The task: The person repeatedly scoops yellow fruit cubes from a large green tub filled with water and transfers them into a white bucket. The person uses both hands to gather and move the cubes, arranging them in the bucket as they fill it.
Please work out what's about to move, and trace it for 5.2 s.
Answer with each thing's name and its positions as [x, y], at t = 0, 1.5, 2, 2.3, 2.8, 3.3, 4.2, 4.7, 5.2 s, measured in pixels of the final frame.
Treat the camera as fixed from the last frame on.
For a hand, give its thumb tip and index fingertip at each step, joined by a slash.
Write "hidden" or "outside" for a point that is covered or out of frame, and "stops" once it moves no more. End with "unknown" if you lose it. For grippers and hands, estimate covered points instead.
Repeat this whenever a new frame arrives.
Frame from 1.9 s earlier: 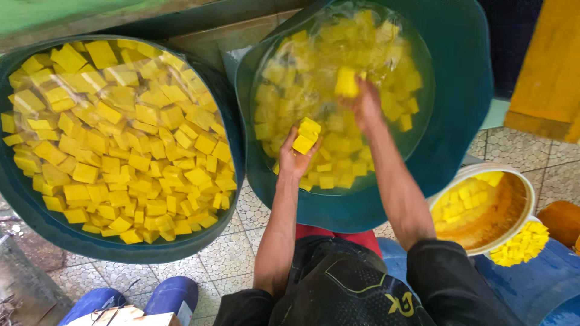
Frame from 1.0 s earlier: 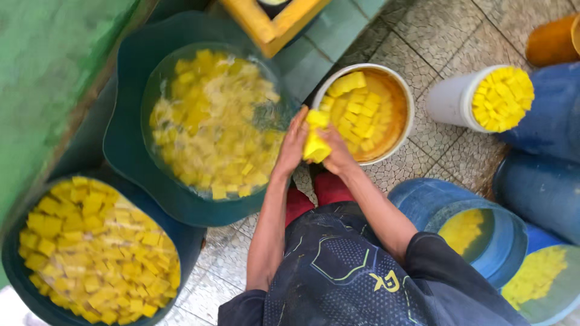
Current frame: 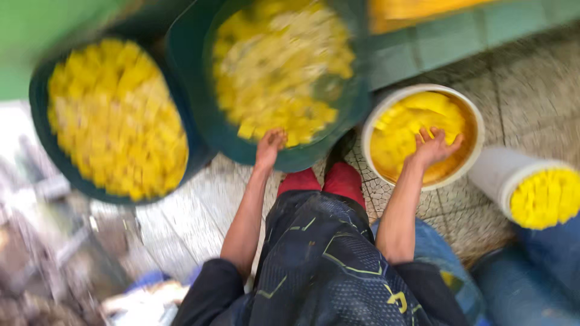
bunch of yellow cubes: hidden [261, 105] [252, 102] [251, 97] [276, 109] [367, 141] hidden hidden hidden
left hand: [281, 131]/[284, 127] [248, 91]/[261, 87] [241, 91]/[249, 84] [240, 85]/[246, 78] [258, 96]/[271, 89] [338, 129]/[353, 122] [243, 114]/[247, 111] [248, 68]/[239, 63] [252, 60]/[227, 45]
right hand: [450, 128]/[451, 124] [261, 91]/[270, 75] [273, 48]/[273, 31] [268, 55]/[272, 47] [273, 120]/[271, 96] [388, 141]/[373, 122] [388, 103]/[396, 99] [298, 37]/[311, 19] [244, 62]/[246, 37]

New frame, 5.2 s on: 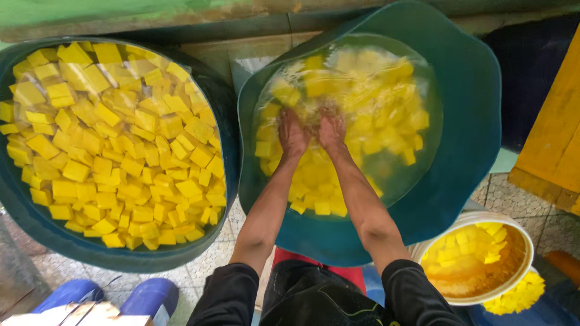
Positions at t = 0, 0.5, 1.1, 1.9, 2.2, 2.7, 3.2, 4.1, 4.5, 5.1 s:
bunch of yellow cubes: hidden [293, 120] [297, 146] [311, 153] [338, 179] [398, 256] hidden hidden hidden hidden
left hand: [311, 119]/[288, 94] [295, 115]/[286, 101] [287, 129]/[298, 125] [285, 130]/[297, 123] [318, 154]/[335, 151] [382, 240]/[407, 229] [340, 227]/[346, 217] [318, 169]/[323, 145] [316, 150]/[310, 136] [296, 139]/[299, 136]
right hand: [305, 122]/[317, 96] [316, 115]/[331, 88] [307, 77]/[308, 51] [311, 158]/[317, 136] [338, 205]/[350, 196] [383, 270]/[414, 244] [408, 260]/[427, 256] [333, 170]/[355, 168] [327, 165]/[350, 154] [324, 106]/[333, 86]

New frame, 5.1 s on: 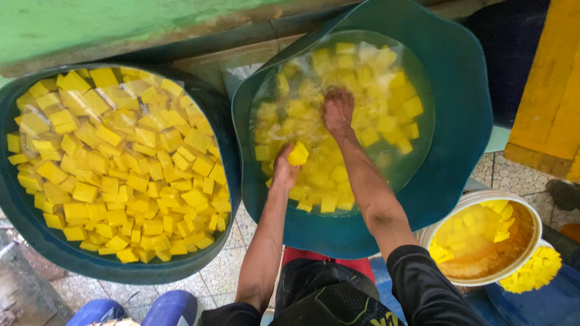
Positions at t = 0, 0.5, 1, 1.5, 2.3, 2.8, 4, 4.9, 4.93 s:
bunch of yellow cubes: [297, 154] [286, 152] [291, 169] [339, 171] [423, 254] hidden hidden hidden hidden
left hand: [292, 135]/[294, 132] [269, 138]/[279, 132] [276, 157]/[286, 150] [307, 162]/[332, 151] [348, 221]/[355, 209] [299, 191]/[299, 185] [307, 187]/[308, 180] [269, 187]/[280, 180] [268, 188]/[279, 180]
right hand: [317, 100]/[322, 79] [270, 87]/[295, 62] [297, 103]/[305, 91] [348, 202]/[361, 181] [439, 259]/[459, 246] [457, 223]/[469, 215] [317, 181]/[315, 167] [272, 178]/[266, 160] [271, 177]/[266, 160]

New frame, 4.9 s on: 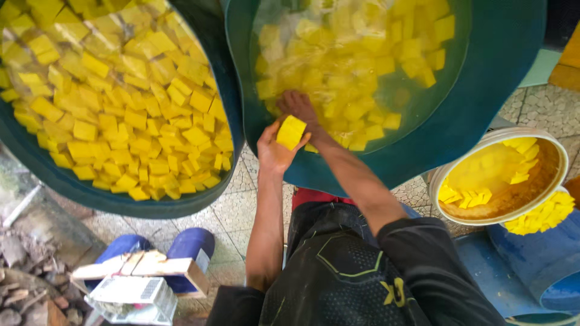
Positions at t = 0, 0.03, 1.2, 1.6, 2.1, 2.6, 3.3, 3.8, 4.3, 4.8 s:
bunch of yellow cubes: [291, 132] [289, 133] [439, 179] [484, 219] [474, 209] hidden hidden hidden hidden hidden
bunch of yellow cubes: hidden hidden hidden hidden [440, 221] [393, 188] [353, 144] [303, 115] [322, 120] [324, 118]
left hand: [274, 123]/[286, 115] [273, 124]/[284, 115] [419, 189]/[425, 172] [455, 203]/[451, 193] [455, 227]/[449, 197] [401, 187]/[401, 174] [358, 139]/[352, 131] [292, 100]/[293, 95] [326, 91]/[328, 98] [324, 96]/[334, 95]
right hand: [277, 113]/[270, 93] [276, 112]/[270, 93] [436, 187]/[448, 163] [478, 230]/[495, 206] [473, 212]/[474, 194] [486, 195]/[488, 182] [347, 166]/[350, 159] [320, 122]/[338, 101] [324, 118]/[327, 100] [353, 105]/[362, 100]

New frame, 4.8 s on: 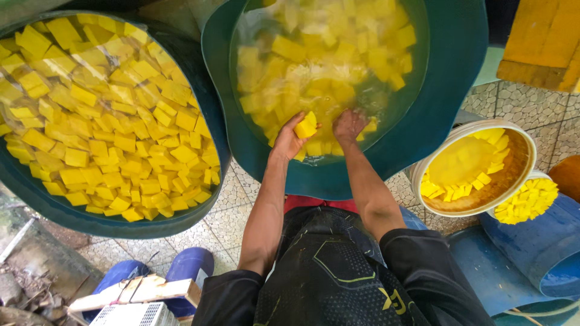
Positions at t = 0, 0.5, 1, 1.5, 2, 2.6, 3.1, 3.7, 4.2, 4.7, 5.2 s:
bunch of yellow cubes: [306, 126] [305, 121] [304, 124] [299, 125] [326, 134] [454, 170] [460, 146] [451, 156] stops
yellow cube: hidden hidden hidden hidden hidden hidden hidden hidden [357, 120] [476, 176] [469, 149]
left hand: [303, 106]/[313, 103] [298, 104]/[307, 100] [296, 102]/[310, 105] [282, 105]/[299, 101] [298, 115]/[318, 110] [396, 162]/[400, 150] [299, 148]/[299, 143] [339, 129]/[350, 104] [335, 124]/[343, 111] [340, 137]/[335, 118] [334, 143]/[324, 131]
right hand: [333, 112]/[342, 106] [328, 105]/[346, 92] [341, 85]/[358, 78] [326, 91]/[341, 78] [328, 152]/[351, 121] [459, 164]/[471, 154] [443, 152]/[469, 133] [346, 129]/[348, 111] [350, 113]/[359, 103] [474, 168]/[483, 164] [476, 152]/[483, 137]

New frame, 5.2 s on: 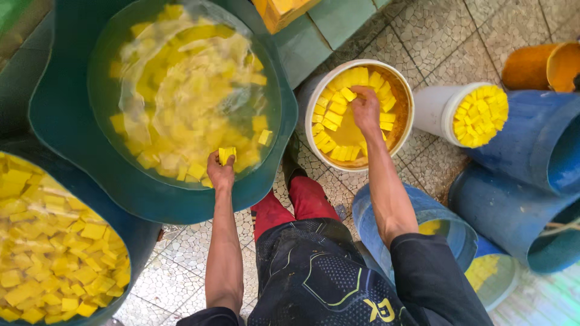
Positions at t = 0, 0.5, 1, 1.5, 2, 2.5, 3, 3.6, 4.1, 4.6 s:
bunch of yellow cubes: [227, 156] [220, 155] [210, 148] [204, 147] [198, 143] [193, 137] [180, 149] [193, 141] [262, 147] [349, 121]
left hand: [234, 150]/[221, 144] [225, 146]/[215, 142] [214, 140]/[206, 131] [198, 121]/[208, 120] [188, 124]/[197, 120] [183, 125]/[191, 114] [154, 140]/[172, 125] [157, 139]/[180, 119] [248, 135]/[252, 115] [248, 156]/[249, 147]
right hand: [354, 93]/[350, 77] [249, 114]/[247, 104] [243, 138]/[238, 127] [194, 130]/[187, 110] [235, 57]/[239, 48] [191, 127]/[190, 108] [210, 63]/[222, 34] [195, 149]/[193, 131] [256, 147]/[259, 122] [337, 126]/[357, 103]

